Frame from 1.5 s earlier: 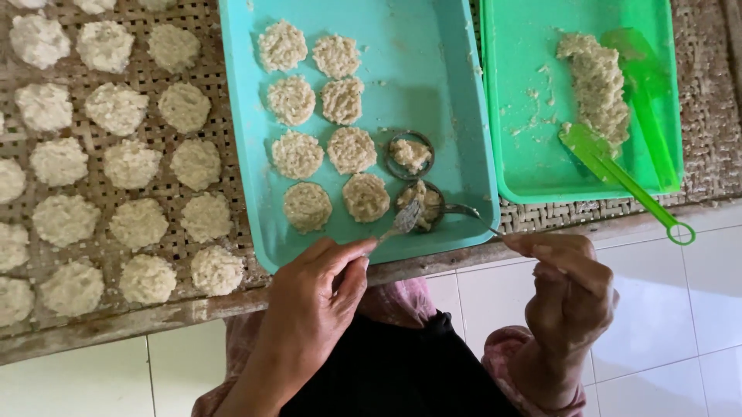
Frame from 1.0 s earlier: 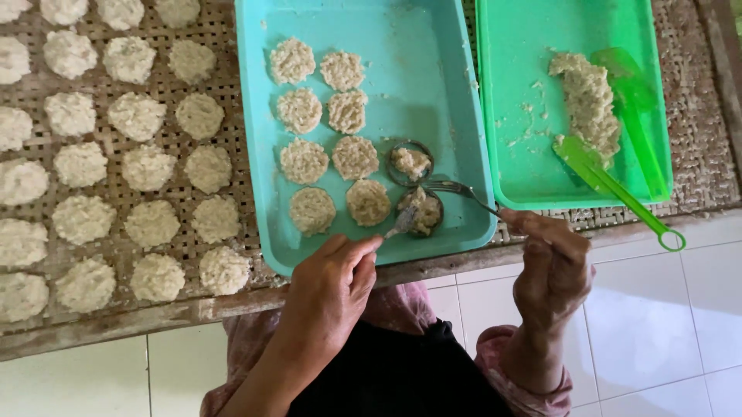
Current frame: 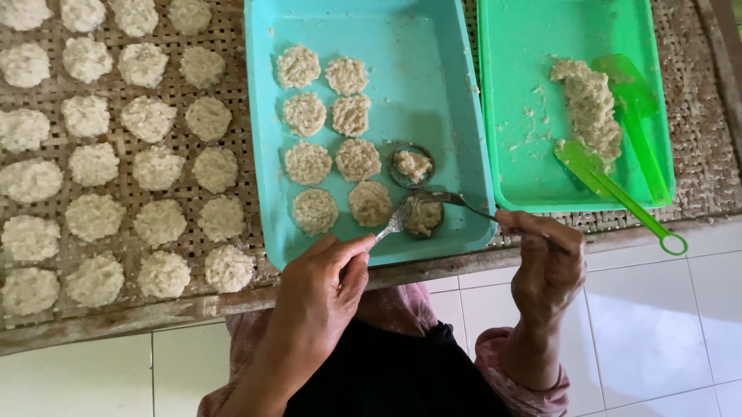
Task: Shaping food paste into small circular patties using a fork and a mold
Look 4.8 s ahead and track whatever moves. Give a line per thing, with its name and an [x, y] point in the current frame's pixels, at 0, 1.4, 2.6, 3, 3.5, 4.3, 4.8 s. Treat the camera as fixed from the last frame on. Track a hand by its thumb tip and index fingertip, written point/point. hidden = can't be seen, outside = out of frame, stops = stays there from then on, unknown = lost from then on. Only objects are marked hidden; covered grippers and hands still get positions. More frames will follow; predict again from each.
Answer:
small metal fork: [384, 232] [374, 224] [374, 224] [375, 227] [375, 227] [366, 223] [367, 224]
long metal fork: [485, 214] [480, 214] [472, 212] [480, 216] [486, 213] [473, 225] [478, 217]
left hand: [364, 264]/[371, 239] [356, 256]/[362, 229] [352, 259]/[359, 233] [358, 260]/[363, 237] [357, 260]/[362, 235] [348, 259]/[354, 231] [349, 259]/[355, 233]
right hand: [531, 230]/[534, 222] [517, 241]/[518, 238] [509, 230]/[511, 227] [515, 240]/[514, 238] [528, 240]/[527, 241] [514, 245]/[518, 242] [520, 238]/[525, 237]

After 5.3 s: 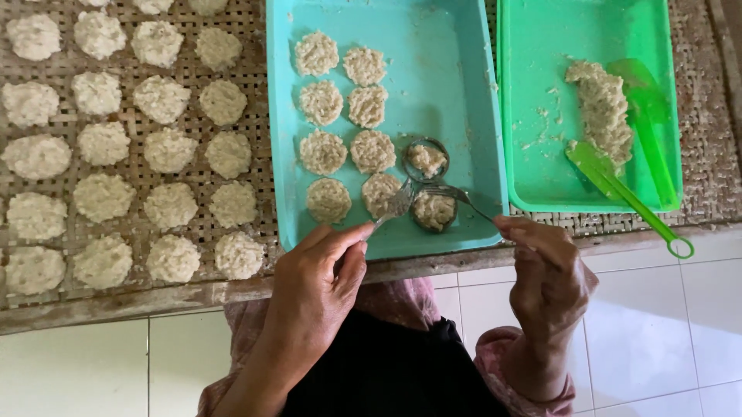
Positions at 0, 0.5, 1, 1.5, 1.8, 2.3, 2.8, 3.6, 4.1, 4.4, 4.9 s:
small metal fork: [383, 219] [379, 220] [379, 222] [388, 226] [393, 231] [399, 240] [414, 240] [413, 245] [400, 244] [388, 233] [380, 231]
long metal fork: [485, 215] [490, 231] [489, 219] [514, 228] [502, 230] [506, 235] [508, 230] [514, 223] [521, 230] [517, 224] [498, 227]
left hand: [363, 254]/[368, 229] [359, 254]/[366, 231] [358, 257]/[366, 231] [366, 257]/[373, 235] [371, 262]/[380, 242] [377, 267]/[384, 250] [390, 271]/[399, 249] [390, 275]/[399, 254] [377, 273]/[388, 253] [364, 264]/[373, 245] [355, 263]/[366, 239]
right hand: [518, 236]/[520, 235] [531, 242]/[535, 237] [532, 229]/[534, 221] [566, 233]/[573, 225] [540, 233]/[540, 223] [554, 240]/[559, 233] [546, 239]/[551, 229] [544, 234]/[551, 228] [574, 240]/[580, 236] [565, 233]/[566, 227] [537, 231]/[535, 221]

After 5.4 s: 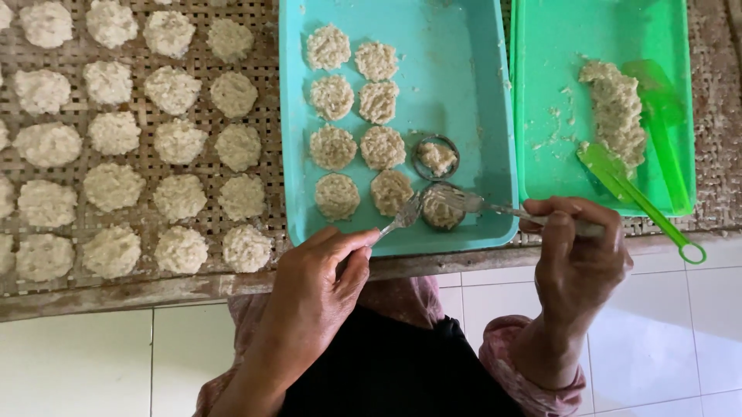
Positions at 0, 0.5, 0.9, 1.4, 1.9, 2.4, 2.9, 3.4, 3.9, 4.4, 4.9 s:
small metal fork: [391, 226] [385, 225] [386, 225] [391, 229] [393, 231] [396, 231] [419, 226] [417, 217] [408, 209] [409, 163] [407, 170]
long metal fork: [519, 214] [516, 217] [516, 229] [539, 219] [546, 208] [550, 211] [529, 190] [527, 198] [550, 198] [524, 144] [505, 142]
left hand: [366, 260]/[376, 236] [361, 257]/[372, 235] [362, 259]/[371, 235] [367, 262]/[377, 238] [369, 262]/[379, 240] [372, 263]/[382, 240] [394, 251]/[403, 232] [394, 248]/[404, 226] [385, 239]/[395, 218] [393, 183]/[401, 169] [392, 191]/[399, 179]
right hand: [560, 214]/[567, 206] [549, 212]/[557, 208] [552, 225]/[557, 217] [590, 217]/[591, 208] [599, 205]/[604, 196] [607, 208]/[609, 196] [569, 183]/[571, 175] [564, 194]/[571, 186] [587, 192]/[597, 185] [573, 138]/[564, 134] [549, 136]/[541, 135]

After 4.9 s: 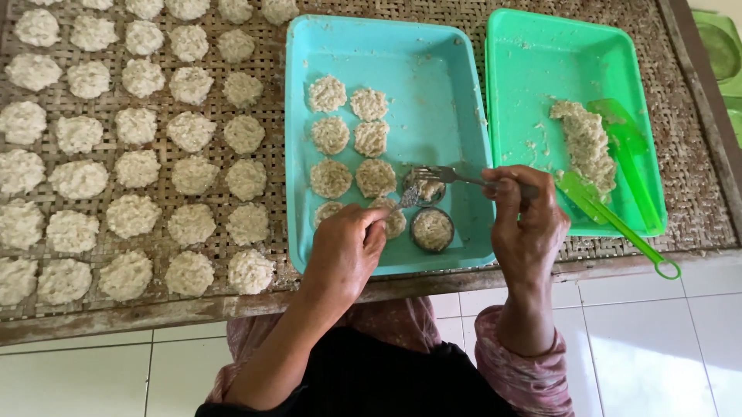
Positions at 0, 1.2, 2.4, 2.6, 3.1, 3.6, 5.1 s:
small metal fork: [395, 207] [410, 212] [393, 205] [391, 206] [377, 201] [389, 208] [408, 198]
long metal fork: [477, 181] [505, 212] [491, 191] [492, 191] [483, 192] [482, 200] [492, 183]
left hand: [383, 226]/[389, 216] [396, 226]/[404, 219] [375, 223]/[383, 213] [374, 222]/[380, 214] [358, 222]/[368, 209] [373, 225]/[380, 215] [399, 215]/[407, 206]
right hand: [511, 175]/[505, 174] [538, 210]/[528, 208] [529, 188]/[520, 189] [525, 192]/[518, 190] [519, 192]/[509, 188] [522, 193]/[513, 193] [527, 188]/[516, 184]

